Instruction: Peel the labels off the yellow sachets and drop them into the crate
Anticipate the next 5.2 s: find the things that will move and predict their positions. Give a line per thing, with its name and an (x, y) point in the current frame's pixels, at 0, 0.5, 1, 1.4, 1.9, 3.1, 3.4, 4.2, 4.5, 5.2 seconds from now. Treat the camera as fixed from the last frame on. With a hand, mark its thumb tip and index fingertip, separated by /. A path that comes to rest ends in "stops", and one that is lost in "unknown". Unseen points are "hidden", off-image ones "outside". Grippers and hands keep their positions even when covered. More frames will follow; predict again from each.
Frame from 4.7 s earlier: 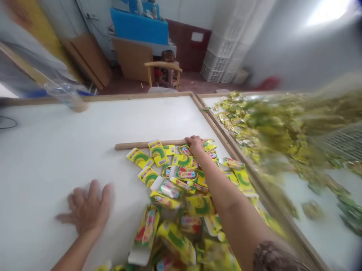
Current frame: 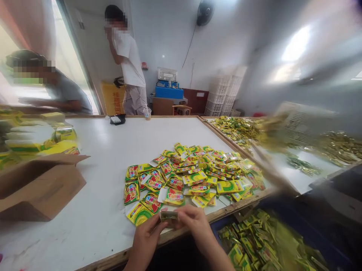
yellow sachet box: (169, 217) (170, 218) (162, 220) (161, 219) (161, 223) hidden hidden hidden hidden hidden
yellow sachet box: (152, 203) (152, 203) (152, 203) (152, 203) (152, 203) (150, 219) (162, 216) (159, 213) (158, 215) hidden
yellow sachet box: (139, 215) (139, 215) (139, 215) (139, 215) (139, 215) (139, 215) (139, 215) (139, 215) (139, 215) (118, 218)
left hand: (168, 222)/(168, 212) (164, 211)/(168, 208) (165, 218)/(167, 210) (156, 210)/(158, 204) (158, 222)/(161, 210) (139, 212)/(144, 205) (155, 218)/(158, 210) (157, 203)/(159, 197) (156, 207)/(158, 204) (124, 227)/(122, 213)
right hand: (179, 212)/(175, 212) (178, 208)/(174, 210) (167, 219)/(166, 216) (165, 208)/(164, 206) (164, 218)/(165, 210) (156, 223)/(153, 221) (170, 213)/(164, 213) (163, 201)/(161, 200) (160, 208)/(161, 203) (232, 213)/(231, 210)

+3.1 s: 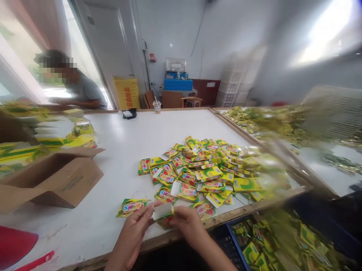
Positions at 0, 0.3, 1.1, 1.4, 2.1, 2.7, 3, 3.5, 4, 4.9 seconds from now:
yellow sachet box: (164, 215) (176, 213) (173, 209) (171, 211) hidden hidden hidden hidden hidden hidden
yellow sachet box: (133, 208) (133, 208) (133, 208) (133, 208) (134, 211) (169, 217) (172, 215) (171, 215) (174, 217) hidden
yellow sachet box: (204, 210) (204, 210) (204, 210) (204, 210) (204, 210) (204, 210) (204, 210) (204, 210) (204, 210) (173, 211)
left hand: (152, 206)/(157, 199) (168, 212)/(171, 205) (170, 197)/(171, 191) (169, 201)/(171, 198) (139, 218)/(137, 204) (159, 214)/(166, 207) (168, 212)/(171, 204) (167, 208)/(169, 199) (169, 219)/(170, 209) (177, 212)/(176, 199)
right hand: (170, 218)/(167, 216) (184, 210)/(178, 209) (176, 197)/(174, 194) (173, 203)/(174, 198) (253, 214)/(251, 210) (177, 207)/(177, 210) (175, 212)/(173, 208) (173, 204)/(173, 202) (178, 213)/(176, 211) (186, 211)/(180, 214)

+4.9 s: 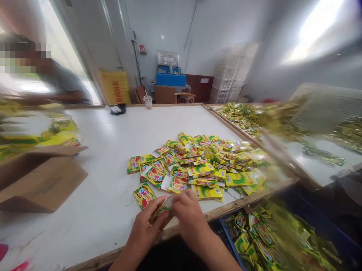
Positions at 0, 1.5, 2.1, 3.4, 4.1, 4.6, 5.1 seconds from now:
yellow sachet box: (145, 197) (145, 197) (145, 197) (133, 204) (162, 213) (161, 216) (162, 212)
left hand: (167, 212)/(166, 199) (157, 207)/(159, 203) (156, 214)/(160, 204) (142, 208)/(143, 204) (159, 207)/(156, 205) (160, 220)/(161, 213) (161, 210)/(163, 199)
right hand: (176, 210)/(170, 215) (165, 204)/(160, 202) (164, 213)/(162, 204) (186, 224)/(180, 225) (177, 205)/(175, 201) (171, 211)/(171, 205) (168, 200)/(168, 197)

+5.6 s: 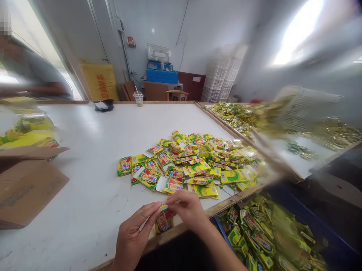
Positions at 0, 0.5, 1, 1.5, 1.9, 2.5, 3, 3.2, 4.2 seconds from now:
yellow sachet box: (170, 186) (170, 186) (172, 187) (154, 219) (153, 222) (152, 223) (173, 214) (235, 218) hidden
yellow sachet box: (147, 177) (147, 177) (147, 177) (147, 177) (147, 177) (147, 177) (147, 177) (147, 178) (166, 223)
left hand: (158, 217)/(161, 206) (159, 225)/(163, 217) (170, 191)/(166, 193) (144, 216)/(147, 209) (146, 215)/(148, 206) (147, 226)/(153, 214) (149, 214)/(150, 197) (149, 185)/(138, 175) (165, 221)/(168, 212)
right hand: (168, 207)/(167, 204) (169, 215)/(164, 215) (253, 206)/(252, 201) (159, 212)/(157, 210) (158, 208)/(155, 204) (157, 219)/(156, 212) (189, 213)/(186, 209) (240, 217)/(237, 210) (173, 218)/(166, 217)

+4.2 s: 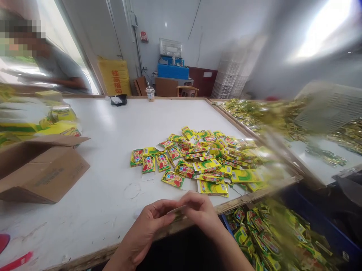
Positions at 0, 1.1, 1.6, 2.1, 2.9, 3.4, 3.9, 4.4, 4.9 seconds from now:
yellow sachet box: (173, 179) (173, 179) (172, 187) (171, 202) (178, 207) (177, 205) (178, 209) hidden hidden
yellow sachet box: (209, 178) (209, 178) (209, 178) (209, 178) (209, 178) (209, 178) (209, 178) (209, 178) (167, 199)
left hand: (175, 212)/(178, 203) (170, 211)/(177, 202) (166, 194)/(174, 178) (162, 198)/(164, 192) (181, 200)/(181, 190) (176, 199)/(176, 187) (172, 212)/(177, 199) (187, 206)/(187, 203) (172, 193)/(165, 181)
right hand: (182, 210)/(177, 208) (186, 207)/(182, 204) (236, 210)/(232, 206) (179, 199)/(178, 190) (183, 201)/(180, 197) (181, 195)/(180, 192) (183, 206)/(179, 203) (261, 197)/(258, 195) (181, 221)/(175, 207)

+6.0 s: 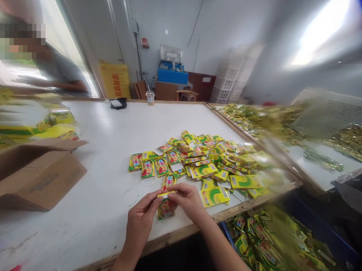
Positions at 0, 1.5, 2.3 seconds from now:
yellow sachet box: (214, 197) (171, 219) (171, 215)
left hand: (162, 199)/(162, 189) (165, 216)/(165, 205) (171, 210)/(171, 202)
right hand: (169, 194)/(167, 191) (181, 212)/(179, 212) (175, 209)/(172, 207)

